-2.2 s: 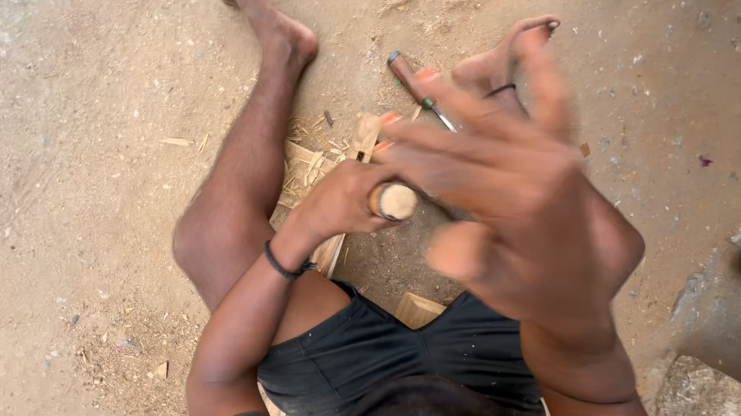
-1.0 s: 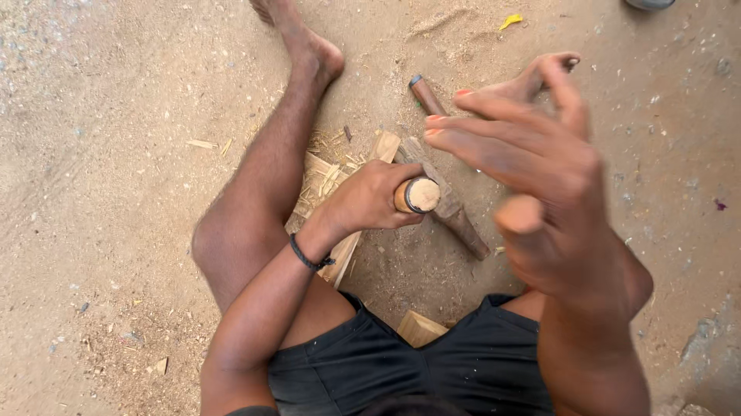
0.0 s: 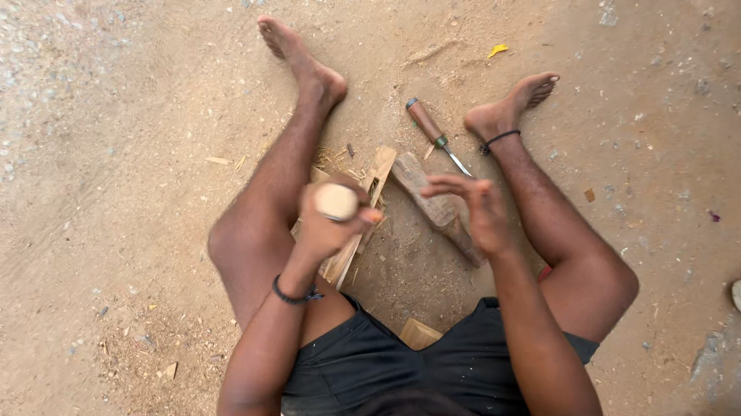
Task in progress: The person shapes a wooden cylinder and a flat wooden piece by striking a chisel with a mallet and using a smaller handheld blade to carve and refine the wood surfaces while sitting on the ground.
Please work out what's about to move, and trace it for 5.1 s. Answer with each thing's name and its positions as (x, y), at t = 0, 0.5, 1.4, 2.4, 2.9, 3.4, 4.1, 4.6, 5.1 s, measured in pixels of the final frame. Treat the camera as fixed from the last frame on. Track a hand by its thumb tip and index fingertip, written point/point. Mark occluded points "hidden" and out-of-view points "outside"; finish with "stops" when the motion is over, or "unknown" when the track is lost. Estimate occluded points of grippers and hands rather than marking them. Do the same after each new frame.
wide chisel with blue neck and wooden handle: (339, 208) (443, 163) (412, 251) stops
narrow chisel with brown handle and green collar: (439, 139) (439, 139) (439, 139) (435, 198) (329, 148) (323, 143) (372, 157) (404, 166) (395, 169)
left hand: (372, 212)/(357, 197) (454, 143)/(418, 100) (361, 162)/(344, 143) (448, 225)/(463, 178) (365, 139)/(351, 146) (366, 127)/(355, 134) (418, 178)/(409, 152) (427, 180)/(421, 156) (420, 178)/(415, 145)
right hand: (480, 185)/(426, 181) (438, 196)/(442, 184) (434, 227)/(452, 221) (420, 203)/(418, 169) (447, 236)/(448, 230) (474, 227)/(475, 226) (323, 155)/(360, 155) (385, 163)/(362, 127) (387, 149)/(407, 148)

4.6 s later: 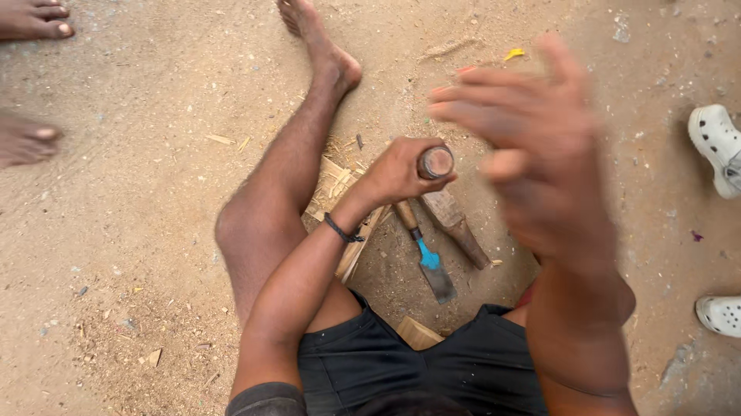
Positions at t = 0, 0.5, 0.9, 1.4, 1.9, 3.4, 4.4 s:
narrow chisel with brown handle and green collar: (431, 165) (424, 168) (427, 163) (431, 157) (435, 151) (440, 155) (427, 149)
left hand: (449, 182)/(443, 156) (444, 179)/(442, 145) (463, 192)/(464, 167) (447, 179)/(444, 145) (449, 164)/(440, 153) (452, 176)/(451, 151) (437, 178)/(440, 161)
right hand: (497, 170)/(440, 126) (441, 149)/(448, 148) (403, 125)/(425, 145) (449, 112)/(454, 113) (434, 92)/(421, 114) (507, 76)/(494, 75) (436, 154)/(439, 134)

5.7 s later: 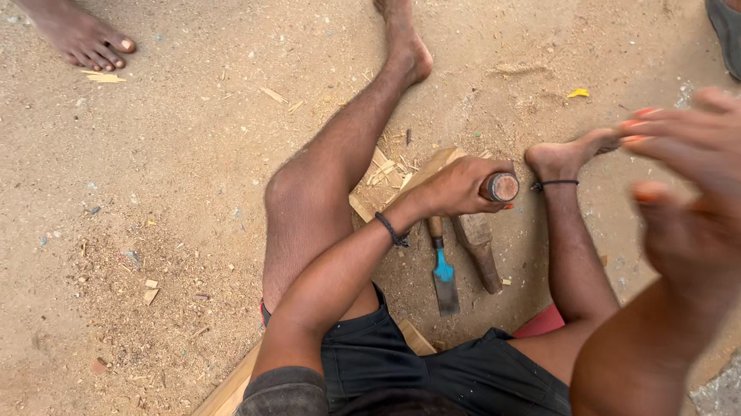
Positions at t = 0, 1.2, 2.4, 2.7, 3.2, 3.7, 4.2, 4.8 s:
narrow chisel with brown handle and green collar: (492, 188) hidden hidden hidden (463, 142) (424, 157) (451, 217) (416, 189)
club-shaped wooden mallet: (476, 240) (476, 240) (476, 240) (476, 240) (476, 240) (476, 240) (472, 202) (564, 243)
left hand: (509, 209)/(509, 181) (508, 214)/(511, 186) (480, 197)/(478, 190) (483, 192)/(488, 179) (476, 117)/(462, 87) (430, 160)/(413, 112) (466, 238)/(465, 206) (442, 198)/(429, 188)
right hand: (627, 175)/(618, 141) (466, 111)/(469, 104) (501, 160)/(493, 153) (494, 155)/(485, 151) (466, 212)/(504, 182) (456, 246)/(481, 243) (451, 242)/(471, 236) (496, 272)/(484, 267)

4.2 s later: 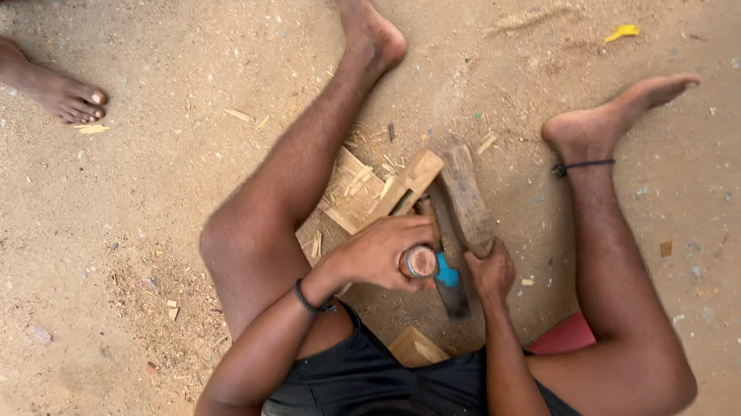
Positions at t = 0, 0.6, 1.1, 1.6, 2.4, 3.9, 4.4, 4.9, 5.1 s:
narrow chisel with brown handle and green collar: (413, 258) (351, 243) (332, 236) (366, 259) (377, 258) (408, 290) (412, 276) (412, 282) (413, 285)
club-shaped wooden mallet: (470, 210) (572, 401) outside outside (435, 370) outside outside (476, 399) (569, 350)
left hand: (434, 281)/(431, 242) (382, 250)/(367, 239) (358, 230)/(344, 217) (403, 273)/(391, 256) (411, 276)/(392, 268) (428, 308)/(414, 294) (441, 291)/(420, 276) (436, 322)/(425, 274) (430, 298)/(417, 282)
right hand: (467, 246)/(492, 236) (502, 295)/(495, 284) (474, 318)/(477, 306) (474, 332)/(474, 318) (450, 331)/(482, 304) (593, 377)/(664, 351) (657, 392)/(681, 373) (541, 341)/(599, 312) (550, 334)/(609, 304)

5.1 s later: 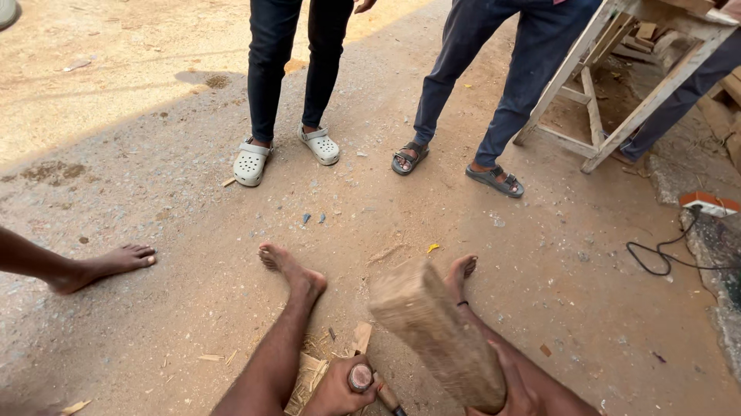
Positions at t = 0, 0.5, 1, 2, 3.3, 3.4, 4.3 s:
narrow chisel with brown handle and green collar: (360, 379) (348, 391) (359, 319) (290, 346) (327, 365) (337, 370) hidden
club-shaped wooden mallet: (442, 341) (393, 350) (438, 354) (400, 337) (429, 347) stops
left hand: (375, 383)/(363, 378) (366, 385)/(360, 376) (379, 320)/(366, 317) (294, 350)/(289, 348) (358, 394)/(347, 390) (356, 395)/(345, 388) (307, 241)/(303, 254)
right hand: (467, 388)/(480, 344) (435, 404)/(450, 347) (430, 392)/(452, 369) (423, 353)/(427, 350) (398, 297)/(395, 290) (387, 304)/(375, 285) (331, 394)/(362, 401)

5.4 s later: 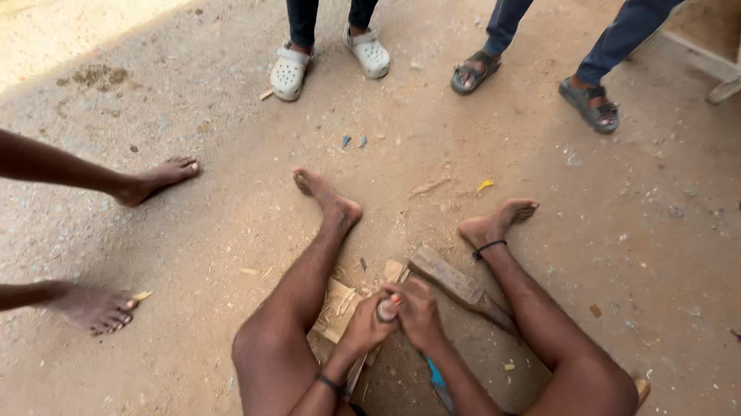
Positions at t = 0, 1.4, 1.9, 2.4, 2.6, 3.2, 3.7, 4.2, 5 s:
wide chisel with blue neck and wooden handle: (435, 374) (435, 374) (416, 323) (440, 282) (416, 230) (369, 238) (387, 254) (397, 275) (399, 280)
narrow chisel with brown handle and green collar: (384, 312) (428, 277) (405, 274) stops
left hand: (403, 317)/(397, 308) (361, 223)/(347, 201) (375, 229)/(360, 205) (383, 231)/(375, 206) (444, 249)/(439, 206) (399, 271)/(394, 234) (424, 273)/(419, 254) (416, 297)/(415, 277) (419, 293)/(418, 276)
right hand: (393, 291)/(381, 283) (441, 301)/(449, 304) (421, 350)/(435, 333) (430, 305)/(442, 313) (416, 260)/(429, 262) (471, 315)/(469, 316) (476, 305)/(478, 311) (428, 236)/(421, 217) (405, 234)/(390, 228)

